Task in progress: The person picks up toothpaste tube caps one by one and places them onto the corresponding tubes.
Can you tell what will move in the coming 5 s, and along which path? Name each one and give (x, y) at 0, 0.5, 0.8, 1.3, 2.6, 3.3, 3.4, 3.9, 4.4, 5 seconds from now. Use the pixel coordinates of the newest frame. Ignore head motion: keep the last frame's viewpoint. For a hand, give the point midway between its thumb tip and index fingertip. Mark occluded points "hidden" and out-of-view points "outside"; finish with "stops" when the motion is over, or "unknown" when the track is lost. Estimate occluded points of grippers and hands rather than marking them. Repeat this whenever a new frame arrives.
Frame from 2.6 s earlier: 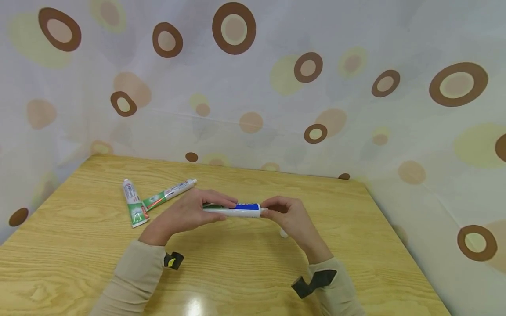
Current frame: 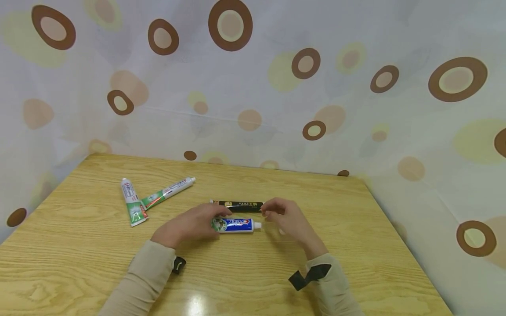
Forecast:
white and green toothpaste tube: (168, 193) (168, 193) (168, 193) (168, 193) (171, 202) (177, 187) (179, 186) (191, 183) (203, 184) (213, 192)
small white toothpaste cap: (282, 231) (282, 231) (282, 231) (282, 231) (284, 228) (286, 221) (286, 220) (288, 210) (286, 204) (284, 202)
left hand: (233, 222) (212, 200) (196, 190) (189, 191) (193, 192) (195, 181) (196, 181) (207, 178) (217, 183) (226, 192)
right hand: (269, 209) (286, 200) (288, 206) (284, 220) (287, 225) (288, 216) (287, 214) (287, 206) (286, 200) (283, 199)

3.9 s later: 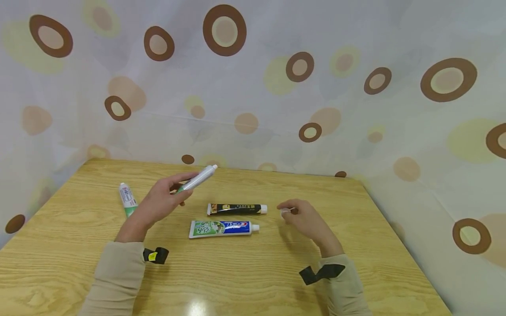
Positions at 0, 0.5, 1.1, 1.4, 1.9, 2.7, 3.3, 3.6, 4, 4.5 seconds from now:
white and green toothpaste tube: (188, 186) (200, 187) (210, 195) (213, 195) (219, 201) (230, 210) stops
small white toothpaste cap: (285, 212) (283, 206) (281, 203) (280, 202) (273, 202) (261, 207) stops
left hand: (204, 180) (214, 185) (223, 195) (225, 198) (230, 203) (238, 212) stops
right hand: (285, 208) (283, 202) (280, 201) (280, 199) (275, 200) (265, 204) stops

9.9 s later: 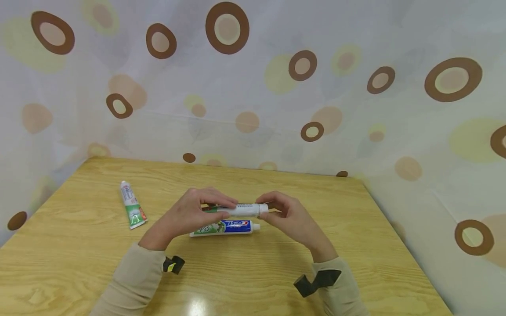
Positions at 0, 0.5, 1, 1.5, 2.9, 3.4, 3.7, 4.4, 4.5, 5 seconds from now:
white and green toothpaste tube: (232, 210) (232, 208) (232, 208) (233, 208) (235, 226) (235, 239) (234, 247) (233, 251) stops
small white toothpaste cap: (264, 209) (263, 206) (264, 205) (264, 206) (267, 225) (267, 239) (266, 246) (264, 251) stops
left hand: (239, 210) (239, 209) (239, 206) (239, 207) (242, 226) (245, 239) (246, 246) (245, 248) (245, 243) (210, 202)
right hand: (264, 206) (265, 203) (265, 203) (266, 202) (267, 221) (267, 235) (267, 241) (265, 246) (265, 242) (283, 211)

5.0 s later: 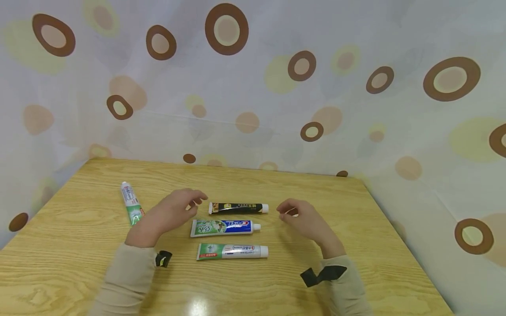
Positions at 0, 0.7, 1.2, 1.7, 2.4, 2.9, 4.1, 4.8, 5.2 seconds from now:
white and green toothpaste tube: (132, 205) (132, 205) (132, 205) (131, 205) (141, 206) (146, 202) (169, 185) (178, 184) (183, 184)
small white toothpaste cap: (294, 213) (294, 213) (292, 214) (289, 217) (289, 218) (289, 218) (292, 213) (293, 205) (291, 203)
left hand: (210, 202) (168, 185) (159, 197) (152, 200) (155, 198) (163, 192) (188, 182) (193, 182) (197, 183)
right hand: (284, 211) (295, 207) (295, 210) (293, 215) (292, 216) (293, 216) (295, 209) (293, 203) (294, 199)

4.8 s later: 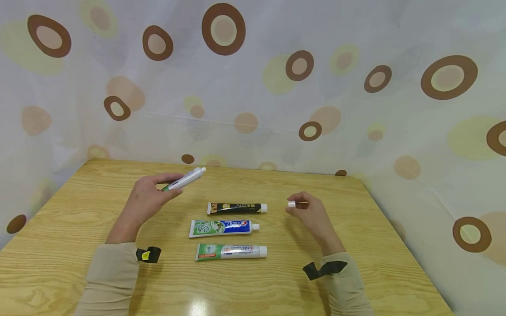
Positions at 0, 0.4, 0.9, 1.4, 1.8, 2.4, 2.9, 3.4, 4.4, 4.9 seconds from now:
white and green toothpaste tube: (176, 184) (181, 184) (190, 186) (202, 192) (211, 197) (222, 205) (228, 206) stops
small white toothpaste cap: (292, 205) (290, 203) (286, 200) (279, 198) (274, 198) (261, 203) stops
left hand: (192, 183) (195, 184) (202, 186) (212, 192) (221, 198) (231, 205) (233, 207) stops
right hand: (292, 203) (293, 198) (290, 196) (284, 196) (279, 196) (266, 200) stops

